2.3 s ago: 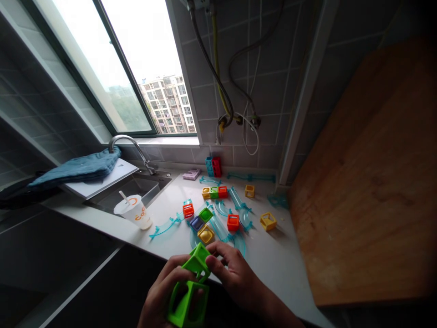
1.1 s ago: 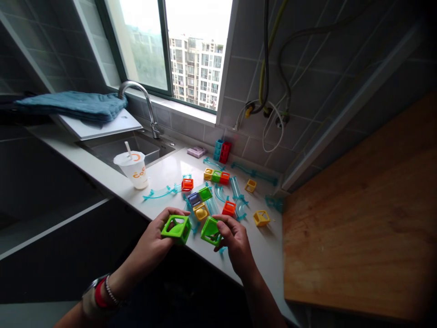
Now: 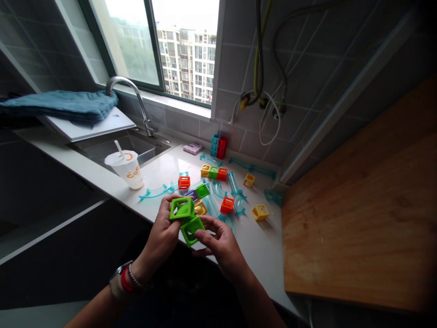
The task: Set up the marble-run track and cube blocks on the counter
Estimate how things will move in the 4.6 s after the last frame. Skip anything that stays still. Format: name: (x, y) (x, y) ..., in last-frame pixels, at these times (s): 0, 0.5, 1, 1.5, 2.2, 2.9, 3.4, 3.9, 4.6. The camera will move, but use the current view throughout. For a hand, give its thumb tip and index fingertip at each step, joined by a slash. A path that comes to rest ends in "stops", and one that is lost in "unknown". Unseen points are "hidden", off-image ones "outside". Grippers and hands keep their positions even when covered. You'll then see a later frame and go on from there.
green cube block: (182, 209) (186, 211) (189, 214) (188, 220) (201, 213) (240, 194) (226, 148) (219, 148) (218, 150)
green cube block: (193, 231) (200, 226) (208, 223) (209, 226) (219, 224) (238, 211) (226, 158) (218, 157) (217, 158)
left hand: (189, 212)/(184, 199) (189, 214)/(186, 201) (193, 227)/(188, 200) (196, 235)/(190, 208) (205, 231)/(204, 200) (211, 148)/(211, 143) (213, 173)/(214, 167) stops
right hand: (196, 233)/(198, 218) (203, 228)/(205, 213) (203, 233)/(208, 211) (201, 237)/(206, 215) (209, 236)/(213, 209) (242, 205)/(245, 197) (227, 151)/(229, 155) (219, 151)/(221, 155) (218, 153)/(222, 155)

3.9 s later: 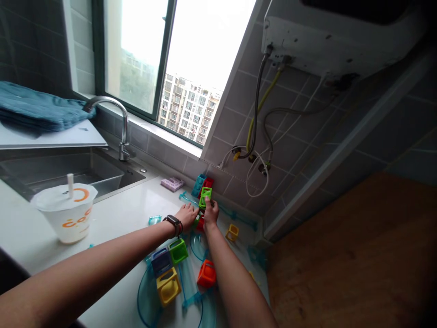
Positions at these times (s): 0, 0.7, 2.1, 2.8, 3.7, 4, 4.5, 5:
green cube block: (206, 192) (205, 194) (204, 194) (204, 194) (203, 197) (208, 207) (161, 241) (184, 224)
green cube block: (204, 202) (203, 203) (201, 205) (202, 205) (201, 208) (206, 224) (180, 256) (197, 241)
green cube block: (196, 220) (193, 224) (186, 202) (188, 201) (151, 217) (131, 247) (120, 249) (162, 213)
left hand: (198, 221)/(200, 213) (197, 223)/(198, 215) (190, 199)/(190, 198) (191, 199)/(190, 197) (164, 213)/(157, 204) (137, 236)/(143, 223) (122, 228)/(127, 212) (135, 193)/(155, 194)
right hand: (207, 197)/(207, 200) (206, 198)/(208, 201) (206, 198)/(205, 200) (205, 198)/(205, 201) (203, 201)/(207, 200) (209, 219)/(214, 212) (164, 269)/(178, 236) (184, 248)/(194, 225)

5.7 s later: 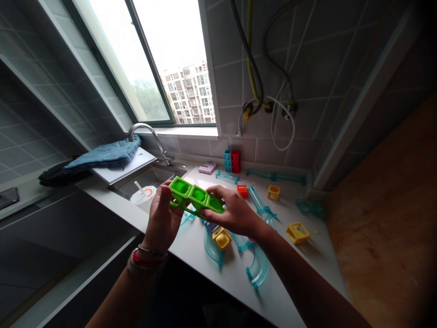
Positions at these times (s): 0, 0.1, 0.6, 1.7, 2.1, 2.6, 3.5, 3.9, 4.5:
green cube block: (197, 199) (196, 200) (197, 206) (197, 216) (196, 217) (195, 219) (190, 223) stops
green cube block: (214, 205) (214, 206) (214, 209) (213, 212) (212, 211) (211, 212) (205, 216) stops
green cube block: (180, 191) (179, 193) (181, 198) (185, 202) (186, 204) (186, 205) (183, 205) (185, 207) (186, 205)
left hand: (165, 185)/(175, 182) (164, 185)/(176, 184) (172, 192)/(174, 189) (187, 199)/(184, 193) (191, 201)/(187, 194) (191, 200)/(188, 194) (187, 200)/(184, 194) (189, 200)/(185, 194) (181, 195)/(187, 191)
right hand: (202, 214)/(202, 195) (200, 214)/(201, 197) (201, 218)/(202, 202) (203, 224)/(201, 206) (202, 223)/(203, 205) (201, 223)/(201, 204) (192, 230)/(197, 210) (192, 232)/(199, 217) (194, 225)/(199, 215)

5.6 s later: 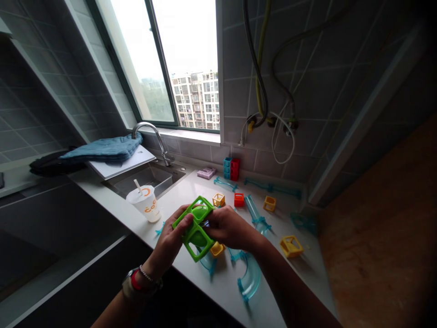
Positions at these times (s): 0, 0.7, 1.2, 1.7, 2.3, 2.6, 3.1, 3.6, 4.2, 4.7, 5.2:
green cube block: (183, 221) (184, 224) (176, 247) (164, 280) (160, 291) (167, 231) (183, 199) (188, 208) (191, 211) (197, 210) (200, 211)
green cube block: (198, 243) (199, 242) (195, 262) (187, 294) (183, 301) (186, 228) (197, 193) (200, 202) (204, 203) (209, 203) (212, 203)
green cube block: (200, 210) (200, 210) (190, 227) (174, 256) (170, 263) (166, 211) (180, 186) (184, 197) (187, 199) (194, 199) (200, 200)
left hand: (193, 214)/(199, 206) (186, 221)/(199, 217) (182, 244)/(198, 240) (174, 276)/(188, 261) (167, 283)/(182, 258) (168, 222)/(180, 211) (185, 194)/(189, 192) (185, 203)/(194, 203) (188, 206)/(196, 208) (196, 206)/(199, 208) (204, 209)/(199, 205)
right hand: (204, 232)/(209, 236) (204, 229)/(206, 237) (199, 245)/(196, 251) (188, 276)/(185, 276) (184, 279)/(179, 282) (216, 201)/(212, 200) (214, 209)/(213, 208) (212, 224)/(208, 214) (212, 228)/(205, 221) (214, 226)/(209, 220) (216, 221)/(211, 219)

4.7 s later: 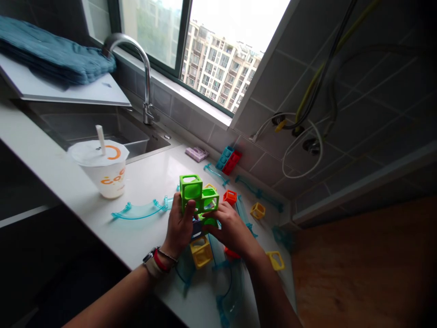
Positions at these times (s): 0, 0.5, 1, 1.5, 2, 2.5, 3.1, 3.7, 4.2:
green cube block: (191, 204) (194, 206) (196, 206) (193, 204) (189, 203) (191, 205) (194, 208) (211, 187) (211, 203)
green cube block: (209, 200) (212, 199) (213, 200) (211, 197) (211, 202) (211, 208) (215, 207) (229, 193) (228, 206)
green cube block: (190, 188) (196, 191) (200, 195) (199, 194) (190, 182) (194, 185) (197, 186) (218, 169) (217, 187)
green cube block: (209, 221) (207, 224) (208, 224) (237, 200) (246, 197) (248, 192) (247, 197) (254, 195) (245, 193)
left hand: (192, 200)/(191, 201) (200, 205)/(193, 197) (201, 208)/(191, 196) (200, 207)/(191, 198) (189, 195)/(194, 186) (191, 192)/(203, 189) (204, 199)/(202, 186) (224, 180)/(222, 178) (223, 198)/(225, 188)
right hand: (203, 227)/(200, 219) (207, 221)/(201, 218) (207, 220)/(202, 219) (242, 197)/(243, 199) (255, 190)/(255, 196) (258, 188)/(257, 190) (253, 190)/(246, 192) (265, 185)/(258, 190) (241, 194)/(248, 182)

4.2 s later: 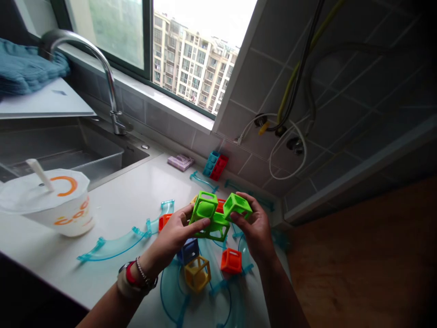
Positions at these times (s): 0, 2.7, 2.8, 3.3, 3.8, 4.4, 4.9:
green cube block: (200, 227) (190, 225) (187, 226) (187, 233) (187, 242) (191, 247) (187, 241)
green cube block: (218, 228) (210, 231) (208, 231) (204, 243) (206, 250) (213, 255) (208, 247)
green cube block: (205, 207) (196, 203) (193, 203) (195, 209) (194, 215) (195, 225) (191, 213)
green cube block: (236, 208) (216, 208) (214, 207) (215, 219) (216, 223) (236, 208) (215, 219)
left hand: (212, 221)/(214, 206) (199, 209)/(202, 202) (198, 208)/(202, 203) (199, 213)/(202, 211) (205, 240)/(208, 217) (205, 252)/(203, 216) (207, 233)/(201, 212)
right hand: (232, 214)/(238, 196) (257, 317)/(260, 310) (249, 235)/(240, 228) (233, 224)/(219, 220) (232, 226)/(218, 226) (237, 226)/(237, 205) (216, 237)/(214, 218)

